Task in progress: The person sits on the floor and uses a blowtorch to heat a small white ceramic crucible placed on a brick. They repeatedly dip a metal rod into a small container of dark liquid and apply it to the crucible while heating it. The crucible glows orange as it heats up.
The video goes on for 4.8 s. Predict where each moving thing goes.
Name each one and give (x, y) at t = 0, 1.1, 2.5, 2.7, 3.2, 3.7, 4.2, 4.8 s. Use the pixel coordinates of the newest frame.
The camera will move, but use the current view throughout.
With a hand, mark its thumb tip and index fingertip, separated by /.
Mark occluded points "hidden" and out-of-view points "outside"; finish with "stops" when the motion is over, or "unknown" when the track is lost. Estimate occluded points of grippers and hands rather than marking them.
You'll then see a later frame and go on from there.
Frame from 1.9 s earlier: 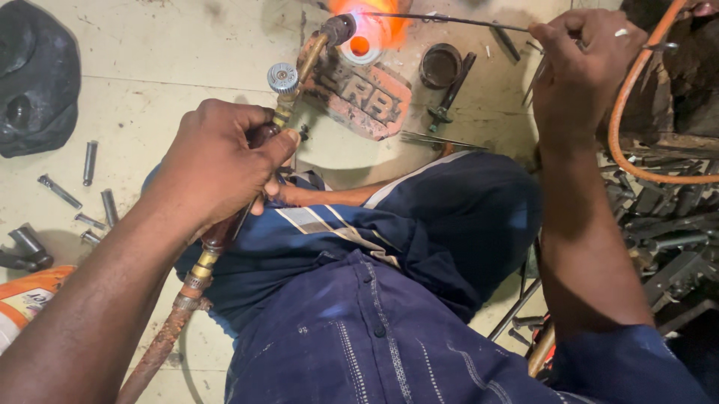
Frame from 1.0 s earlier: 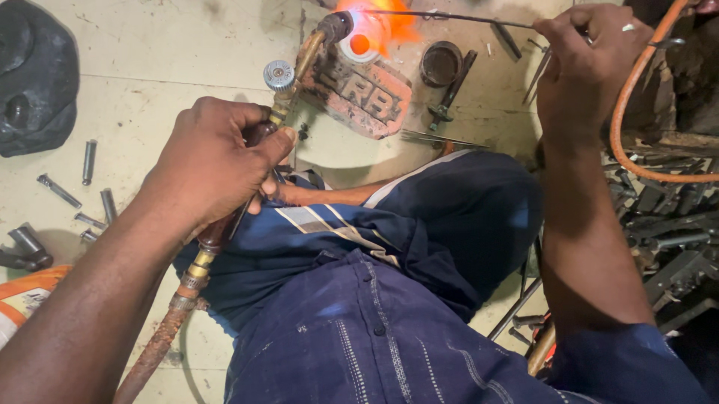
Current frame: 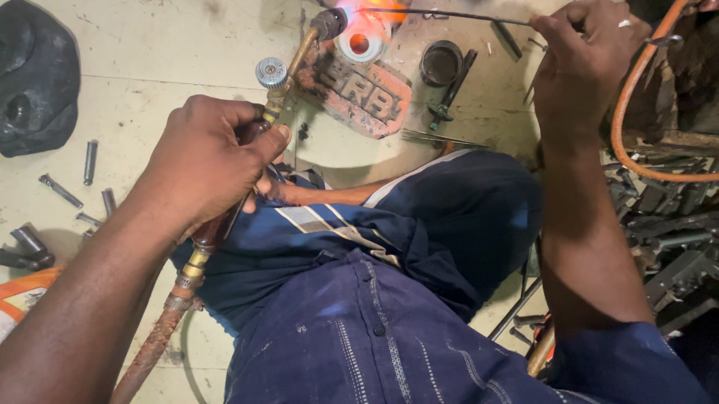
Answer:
thin metal rod with looped end: (494, 19) (496, 25) (488, 43) (488, 44) (487, 42) (486, 40) (486, 40) (485, 50)
right hand: (560, 35)/(536, 31) (556, 42)/(541, 35) (548, 68)/(530, 61) (547, 66)/(528, 58) (548, 67)/(529, 57) (539, 60)/(523, 57) (543, 61)/(527, 55) (552, 83)/(527, 66)

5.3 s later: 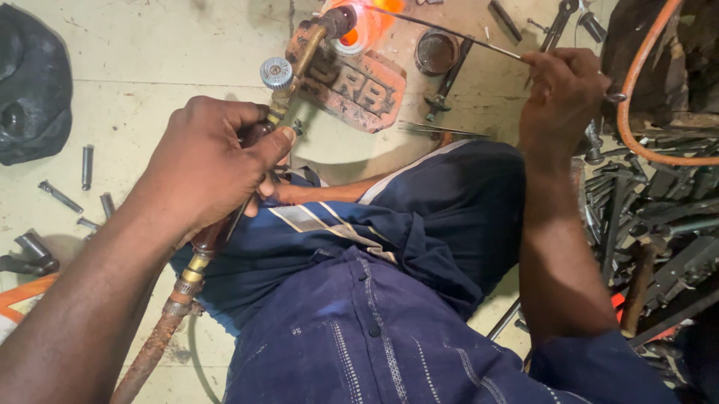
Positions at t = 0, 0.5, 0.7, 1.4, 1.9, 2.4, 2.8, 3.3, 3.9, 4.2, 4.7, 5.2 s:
thin metal rod with looped end: (486, 45) (488, 45) (487, 47) (488, 56) (486, 60) (485, 63) (486, 62) (486, 65) (490, 68) stops
left hand: (286, 135)/(279, 159) (286, 133)/(280, 159) (286, 135)/(282, 153) (289, 136)/(283, 159) (291, 135)/(282, 159) (292, 136)/(286, 154) (291, 134)/(283, 160) (292, 136)/(286, 161) (295, 136)/(286, 161) stops
right hand: (549, 77)/(529, 62) (543, 71)/(527, 63) (541, 65)/(527, 64) (538, 79)/(530, 72) (528, 83)/(523, 78) (528, 84)/(524, 82) (530, 88)/(524, 82) (531, 90)/(524, 85) (526, 89)/(525, 85) (528, 90)/(525, 87) (531, 97)/(525, 90) (530, 99)/(524, 92)

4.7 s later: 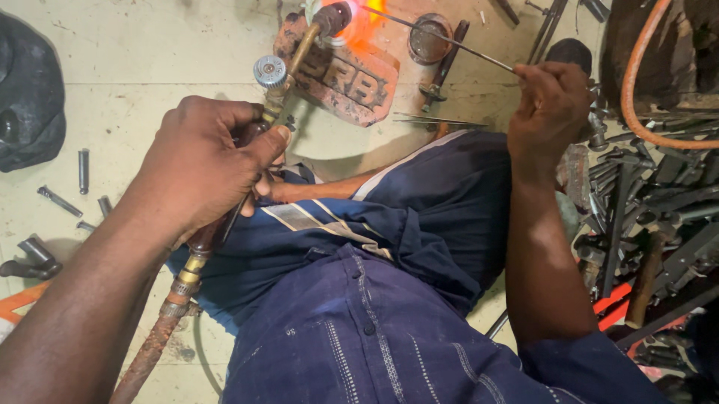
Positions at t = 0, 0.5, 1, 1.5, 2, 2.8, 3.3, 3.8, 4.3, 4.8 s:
brass blowtorch: (271, 111) (272, 112) (273, 113) (274, 114) (217, 89) (255, 118) (254, 117) (188, 109) (217, 155) (278, 191)
thin metal rod with looped end: (480, 54) (481, 58) (484, 59) (480, 60) (484, 51) (484, 23) (487, 31) (476, 115) (435, 166) (401, 182)
left hand: (282, 133)/(275, 159) (286, 134)/(274, 161) (281, 135)/(274, 162) (288, 133)/(276, 160) (237, 108)/(239, 135) (267, 136)/(257, 167) (266, 133)/(251, 166) (208, 127)/(219, 151) (234, 174)/(246, 186) (290, 206)/(285, 225)
right hand: (527, 81)/(521, 74) (527, 83)/(520, 76) (526, 82)/(522, 77) (525, 86)/(519, 78) (530, 78)/(526, 69) (555, 52)/(539, 34) (560, 54)/(548, 43) (532, 158)/(529, 155) (458, 213)/(455, 198) (414, 218)/(416, 195)

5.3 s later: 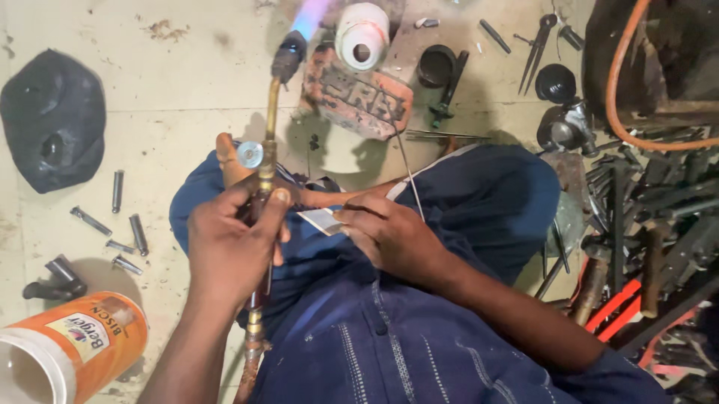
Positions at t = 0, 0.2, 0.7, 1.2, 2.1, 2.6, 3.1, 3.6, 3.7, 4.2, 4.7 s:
brass blowtorch: (265, 180) (276, 186) (299, 179) (240, 176) (249, 175) (246, 169) stops
metal tweezers: (445, 135) (445, 135) (445, 135) (445, 135) (440, 140) (448, 128) (424, 143) (411, 141) (401, 139) (416, 120) (430, 101)
left hand: (286, 192)/(291, 202) (294, 202)/(299, 201) (313, 219)/(312, 225) (257, 186)/(259, 184) (260, 179)/(258, 164) stops
right hand: (346, 231)/(336, 212) (337, 218)/(332, 181) (296, 196)/(283, 162) (338, 149)/(331, 116) (460, 131)/(469, 138) (464, 141)/(467, 127) (435, 150)/(438, 143) (416, 147)/(421, 141) (409, 147)/(413, 142) (458, 114)/(447, 111) (452, 109)/(448, 110)

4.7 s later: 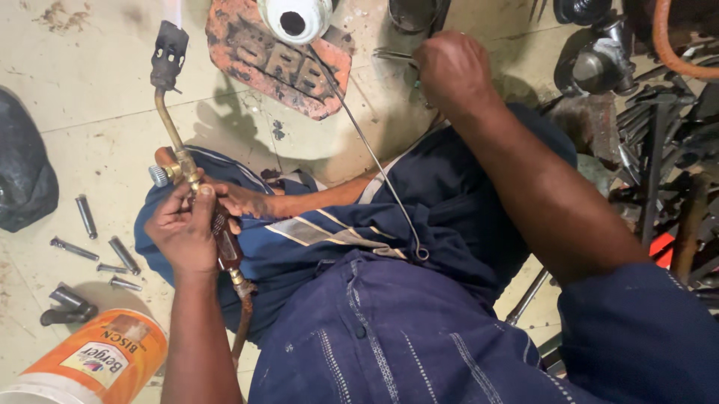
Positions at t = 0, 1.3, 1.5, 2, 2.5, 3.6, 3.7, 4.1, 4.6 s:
metal tweezers: (399, 57) (391, 62) (389, 53) outside outside (381, 15) (380, 16) outside outside
right hand: (428, 62)/(425, 63) (421, 72)/(414, 69) (420, 62)/(414, 59) outside outside (409, 22)/(403, 21) (411, 22)/(403, 22) (400, 3)/outside (387, 6)/outside

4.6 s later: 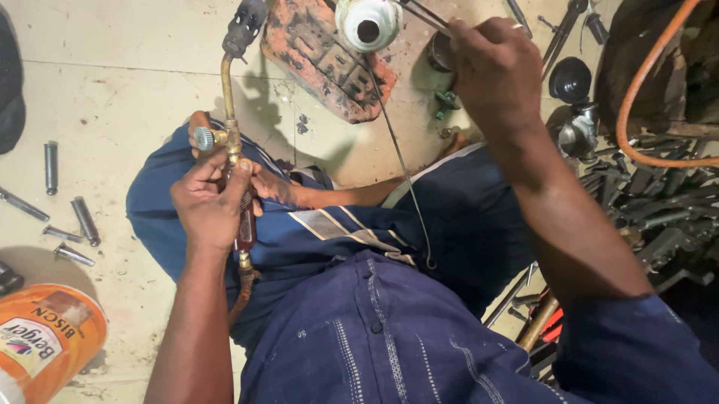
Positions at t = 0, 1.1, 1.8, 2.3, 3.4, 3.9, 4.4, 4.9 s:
brass blowtorch: (234, 151) (331, 165) (335, 155) (338, 154) (328, 151) (330, 136) (336, 131) (325, 131)
thin metal rod with looped end: (401, 160) (401, 160) (401, 160) hidden (430, 153) (476, 100) (529, 37) (518, 52)
metal tweezers: (429, 17) (448, 129) stops
left hand: (247, 162)/(246, 149) (345, 191)/(342, 200) (348, 187)/(347, 185) (341, 192)/(356, 169) (343, 180)/(342, 178) (344, 167)/(343, 166) (348, 161)/(349, 165) (340, 155)/(341, 157)
right hand: (463, 45)/(455, 29) (339, 149)/(326, 124) (341, 140)/(327, 125) (337, 159)/(335, 103) (443, 189)/(442, 174) (595, 163)/(591, 150) (566, 66)/(554, 64) (555, 80)/(546, 74)

